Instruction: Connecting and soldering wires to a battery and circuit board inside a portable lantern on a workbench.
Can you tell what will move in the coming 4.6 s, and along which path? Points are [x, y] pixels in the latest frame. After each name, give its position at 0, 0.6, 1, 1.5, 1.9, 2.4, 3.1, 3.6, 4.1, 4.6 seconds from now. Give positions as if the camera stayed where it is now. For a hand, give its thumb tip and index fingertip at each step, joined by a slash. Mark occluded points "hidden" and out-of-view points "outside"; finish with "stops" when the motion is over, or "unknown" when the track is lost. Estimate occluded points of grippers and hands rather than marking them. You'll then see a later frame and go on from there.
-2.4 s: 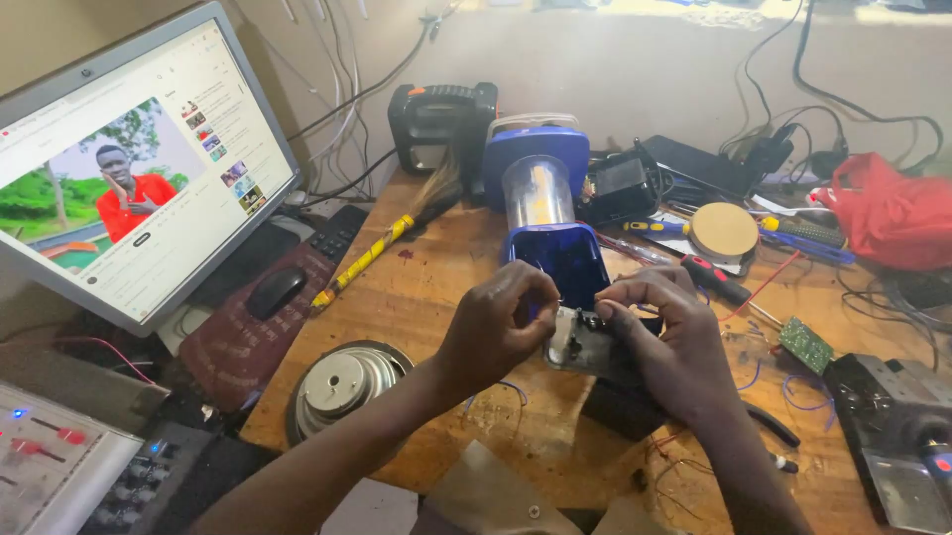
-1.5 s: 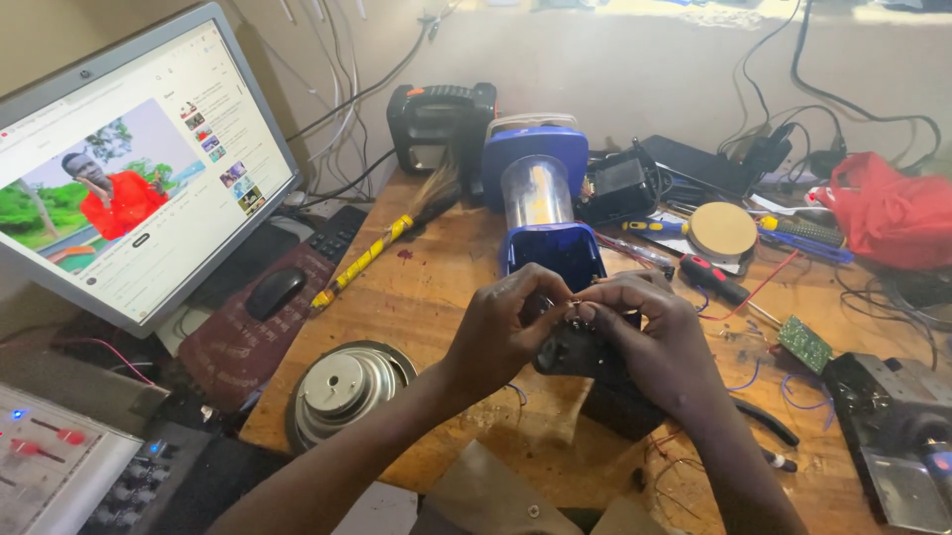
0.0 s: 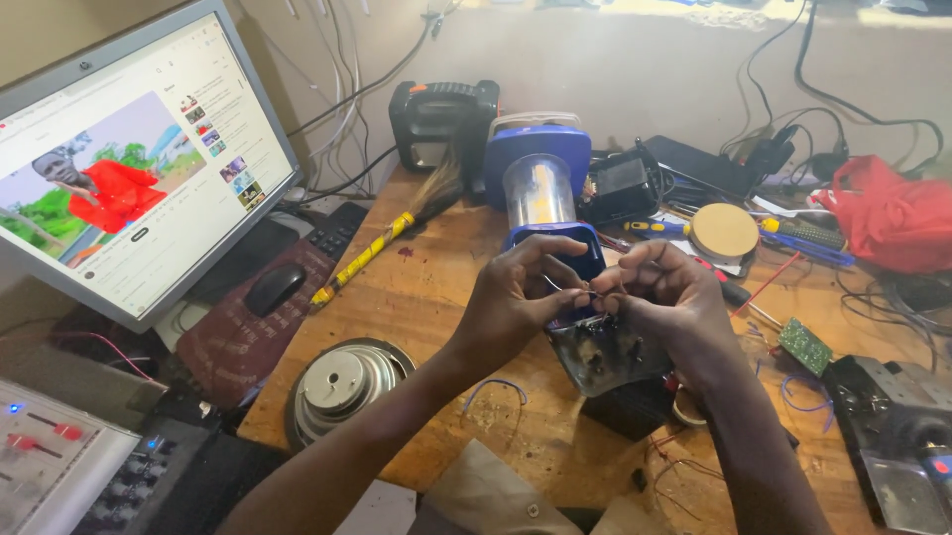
black lantern base cover with circuit board: [601, 354] [597, 349] [595, 351] [599, 357] [602, 360] [587, 357] [581, 345] [583, 352] [580, 341] [578, 344]
left hand: [585, 298]/[590, 247] [578, 300]/[583, 286] [580, 294]/[572, 270] [580, 300]/[588, 278] [578, 285]/[570, 292] [562, 291]/[559, 280] [566, 281]/[573, 253] [572, 284]/[574, 275] [576, 275]/[579, 275] [577, 281]/[572, 271]
right hand: [606, 303]/[617, 265] [599, 307]/[589, 293] [594, 297]/[582, 290] [592, 301]/[579, 308] [595, 304]/[586, 314] [575, 306]/[576, 296] [581, 289]/[579, 285] [582, 295]/[581, 290] [585, 293]/[597, 295] [585, 293]/[598, 300]

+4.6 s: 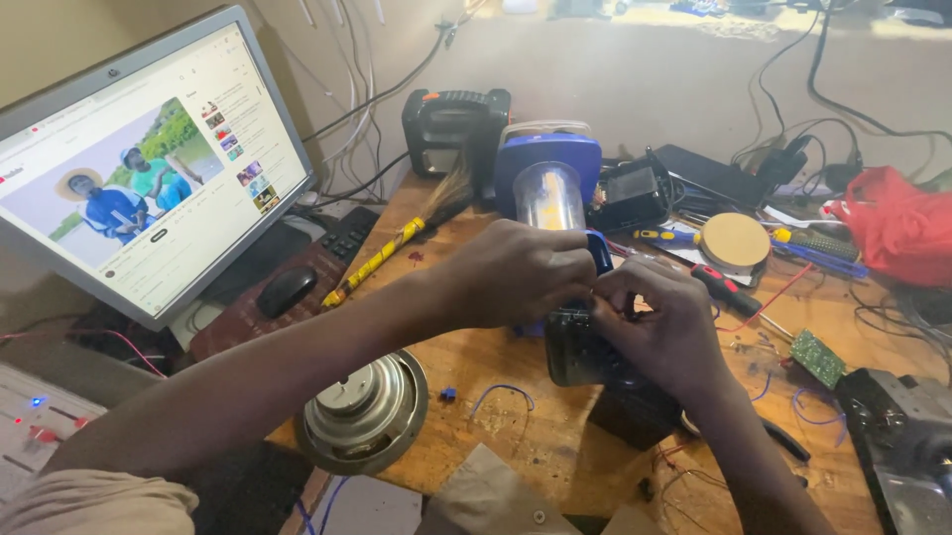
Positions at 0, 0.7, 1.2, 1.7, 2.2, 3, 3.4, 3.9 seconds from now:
black lantern base cover with circuit board: [583, 348] [578, 337] [585, 340] [571, 350] [569, 350] [544, 385] [551, 390] [547, 358]
left hand: [583, 285]/[578, 276] [566, 274]/[568, 287] [575, 282]/[577, 269] [564, 292]/[565, 290] [541, 304]/[559, 310] [540, 358]/[531, 314] [537, 369]/[523, 331] [564, 416]/[547, 332]
right hand: [590, 297]/[603, 304] [582, 288]/[579, 282] [586, 288]/[580, 289] [577, 290]/[568, 287] [578, 302]/[566, 298] [560, 347]/[562, 346] [580, 352]/[576, 339] [595, 334]/[597, 330]

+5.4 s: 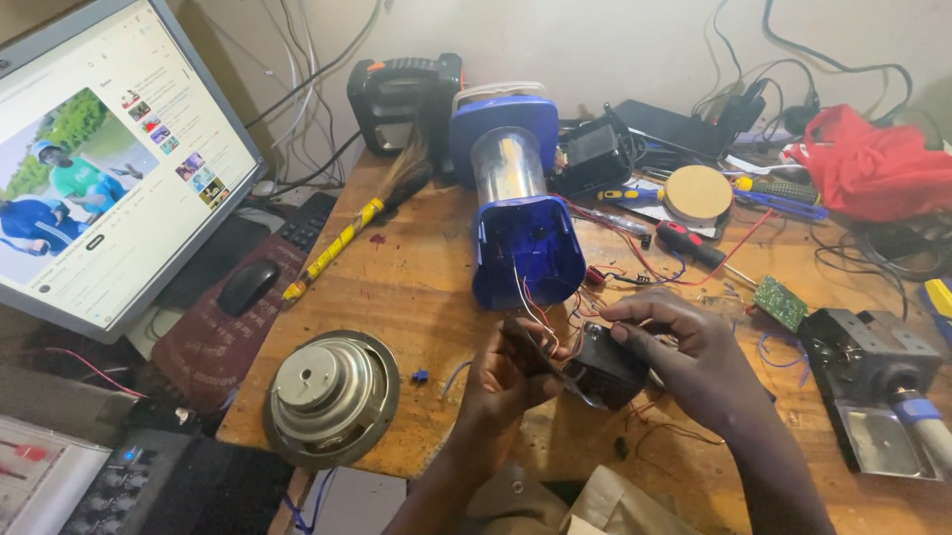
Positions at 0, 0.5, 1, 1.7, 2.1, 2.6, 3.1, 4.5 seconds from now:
black lantern base cover with circuit board: [533, 357] [549, 344] [550, 340] [552, 342] [552, 339] [538, 337] [534, 331] [529, 332]
left hand: [560, 386]/[543, 336] [568, 362]/[558, 315] [563, 359]/[560, 320] [566, 361]/[562, 326] [565, 357]/[564, 324] [538, 338]/[539, 314] [557, 374]/[542, 305] [547, 373]/[534, 286]
right hand: [617, 331]/[606, 318] [625, 320]/[606, 310] [677, 267]/[662, 258] [687, 331]/[676, 329] [719, 361]/[706, 345] [659, 257]/[647, 257] [671, 227]/[671, 212] [746, 191]/[732, 193]

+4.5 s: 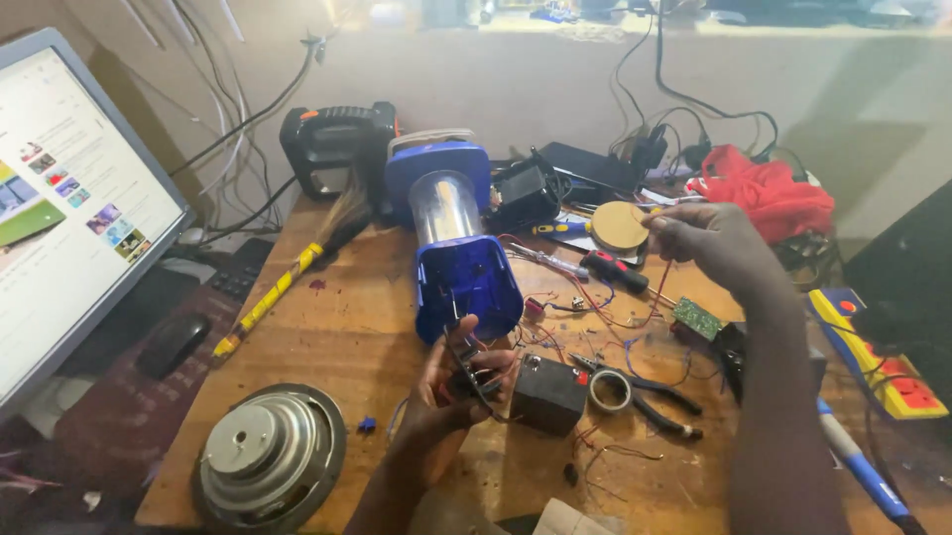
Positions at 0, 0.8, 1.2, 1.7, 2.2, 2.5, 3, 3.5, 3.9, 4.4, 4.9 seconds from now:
black lantern base cover with circuit board: [470, 372] [466, 375] [472, 378] [469, 378] [467, 378] [465, 379] [465, 382] [481, 377] [485, 369] [488, 365] [492, 362]
black alligator clip lead: hidden hidden hidden hidden hidden [567, 249] [580, 260] [594, 340] [584, 354] stops
loose red wire: [660, 285] [700, 300] stops
left hand: [488, 411]/[473, 325] [484, 414]/[469, 324] [485, 415]/[473, 326] [486, 414]/[472, 326] [484, 416]/[470, 326] [481, 415]/[469, 326] [483, 420]/[469, 327] [489, 406]/[489, 331] [495, 390]/[495, 342] [514, 387]/[503, 332] [518, 386]/[508, 333]
right hand: [654, 226]/[643, 227] [514, 250]/[518, 257] [587, 284]/[589, 294] [539, 275]/[571, 292] [538, 297]/[564, 314] [587, 268]/[572, 255] [591, 267]/[579, 269] [568, 339]/[559, 343] [559, 359]/[548, 358] [562, 354]/[550, 350] [568, 366]/[548, 362]

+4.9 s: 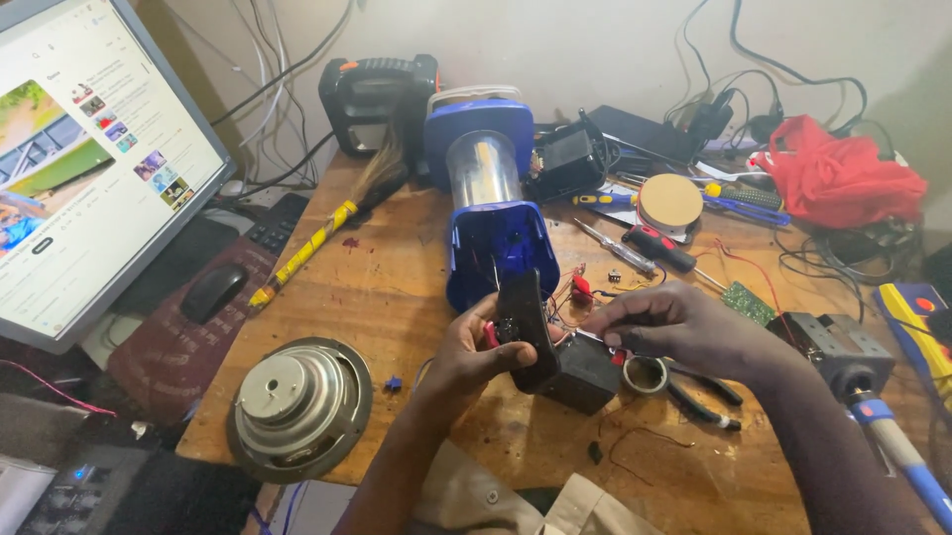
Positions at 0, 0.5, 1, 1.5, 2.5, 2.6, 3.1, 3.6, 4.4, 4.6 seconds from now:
black lantern base cover with circuit board: [525, 331] [524, 331] [527, 330] [528, 330] [507, 353] stops
black alligator clip lead: [628, 330] [626, 331] [619, 327] [618, 327] [653, 323] stops
left hand: [552, 358]/[543, 302] [552, 359]/[544, 303] [548, 359]/[543, 296] [546, 357]/[539, 297] [496, 367]/[507, 304] [499, 367]/[509, 308] [497, 361]/[515, 318] [488, 358]/[505, 311] [496, 376]/[495, 307] [488, 371]/[490, 308]
right hand: [604, 342]/[583, 336] [609, 345]/[599, 299] [603, 328]/[597, 287] [595, 335]/[589, 292] [682, 256]/[694, 246] [692, 255]/[696, 247] [693, 274]/[683, 267] [611, 244]/[610, 241] [542, 306]/[575, 309] [556, 300]/[573, 306]

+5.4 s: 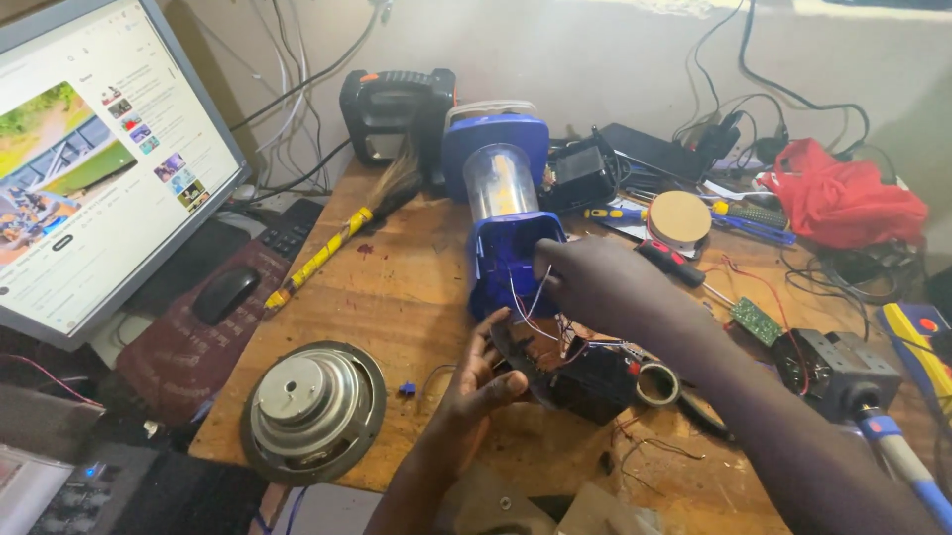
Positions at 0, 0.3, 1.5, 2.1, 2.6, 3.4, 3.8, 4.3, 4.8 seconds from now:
black rectangular battery: [597, 385] [597, 385] [597, 385] [593, 365] [574, 342] [571, 344] [573, 343] stops
left hand: [519, 379]/[508, 311] [525, 378]/[508, 307] [561, 409]/[508, 315] [557, 398]/[498, 312] [542, 389]/[475, 310] [533, 395]/[472, 315] [485, 374]/[473, 312] [488, 370]/[479, 316] [497, 373]/[484, 316]
right hand: [556, 279]/[553, 282] [600, 277]/[585, 282] [658, 402]/[594, 326] [627, 390]/[580, 273] [600, 296]/[582, 284] [592, 306]/[580, 283] [588, 304]/[583, 283] stops

